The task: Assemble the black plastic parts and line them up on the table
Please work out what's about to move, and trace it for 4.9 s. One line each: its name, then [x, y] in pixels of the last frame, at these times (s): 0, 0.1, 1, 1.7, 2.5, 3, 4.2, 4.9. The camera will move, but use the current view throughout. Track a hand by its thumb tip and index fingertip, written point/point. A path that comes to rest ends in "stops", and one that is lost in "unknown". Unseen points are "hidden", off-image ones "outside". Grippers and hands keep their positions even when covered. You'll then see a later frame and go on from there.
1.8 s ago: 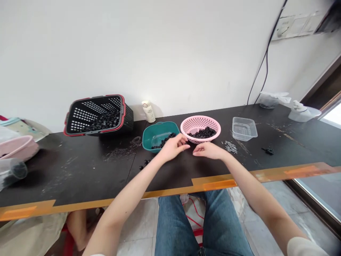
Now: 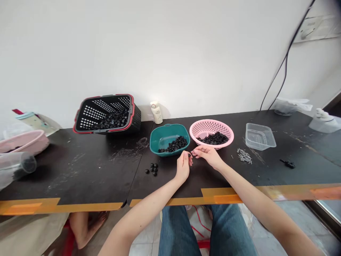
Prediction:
black plastic cap: hidden hidden hidden hidden [196, 137] [198, 133] [197, 151] [196, 152]
left hand: [187, 152]/[192, 158] [187, 152]/[192, 158] [192, 152]/[194, 156] [194, 155]/[194, 153] stops
right hand: [195, 151]/[194, 150] [195, 153]/[194, 152] [197, 155]/[194, 154] [198, 140]/[198, 140] [194, 137]/[194, 137] [199, 135]/[196, 133] [198, 149]/[198, 149] [197, 150]/[197, 151]

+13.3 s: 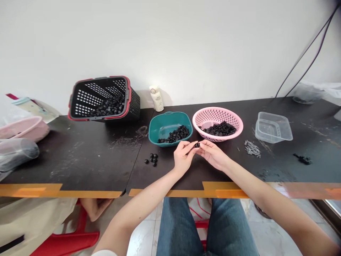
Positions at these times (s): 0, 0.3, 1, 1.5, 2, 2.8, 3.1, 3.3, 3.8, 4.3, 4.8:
black plastic wheel half: [196, 145] [196, 145] [197, 146] [198, 145] [198, 148] [184, 157] [156, 163] stops
black plastic cap: [198, 144] [198, 145] [199, 145] [199, 144] [200, 148] [185, 156] [157, 163] stops
left hand: [196, 149]/[197, 141] [196, 149]/[197, 141] [197, 149]/[198, 142] [197, 150]/[198, 142] [198, 152]/[199, 144] [186, 161]/[185, 157] [159, 168]/[159, 163] [155, 154]/[152, 146] [162, 141]/[163, 139] [164, 138]/[164, 134] [220, 165]/[216, 160]
right hand: [201, 145]/[201, 145] [201, 145]/[202, 146] [202, 145]/[201, 144] [201, 145]/[203, 147] [200, 147]/[205, 147] [196, 151]/[196, 151] [194, 155]/[194, 154] [194, 154]/[194, 153] [195, 152]/[196, 153] [205, 158]/[204, 158] [240, 149]/[241, 149]

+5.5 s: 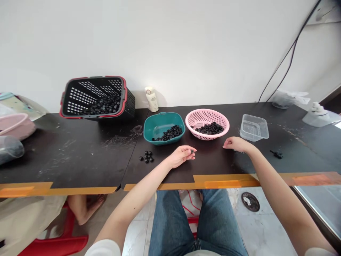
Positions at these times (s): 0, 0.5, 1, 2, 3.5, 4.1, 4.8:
black plastic wheel half: [192, 151] [191, 149] [191, 147] [190, 147] [191, 147] [191, 147] [185, 144]
small metal pin: [223, 147] [192, 142] [191, 144] [190, 146] [192, 147] [192, 147] [185, 142]
black plastic cap: hidden hidden hidden hidden [193, 127] [193, 121] [187, 142]
left hand: [191, 152]/[195, 151] [190, 149]/[191, 148] [190, 146]/[192, 148] [189, 145]/[192, 148] [189, 145]/[192, 147] [190, 146]/[191, 147] [187, 145]/[186, 144]
right hand: [224, 147]/[226, 148] [195, 141]/[195, 139] [194, 145]/[198, 145] [193, 147]/[198, 148] [192, 128]/[193, 127] [193, 123]/[193, 122] [190, 146]/[185, 142]

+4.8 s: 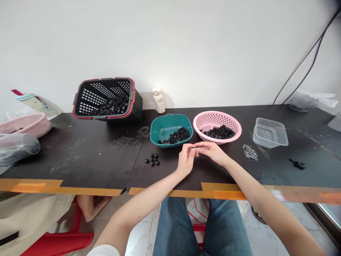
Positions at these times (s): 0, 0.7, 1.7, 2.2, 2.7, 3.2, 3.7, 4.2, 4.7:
right hand: [198, 151]/[193, 146] [201, 148]/[199, 144] [200, 150]/[198, 144] [200, 150]/[198, 143] [199, 149]/[197, 145] [199, 150]/[196, 147] [199, 149]/[195, 147] [201, 149]/[200, 145] [201, 150]/[200, 149]

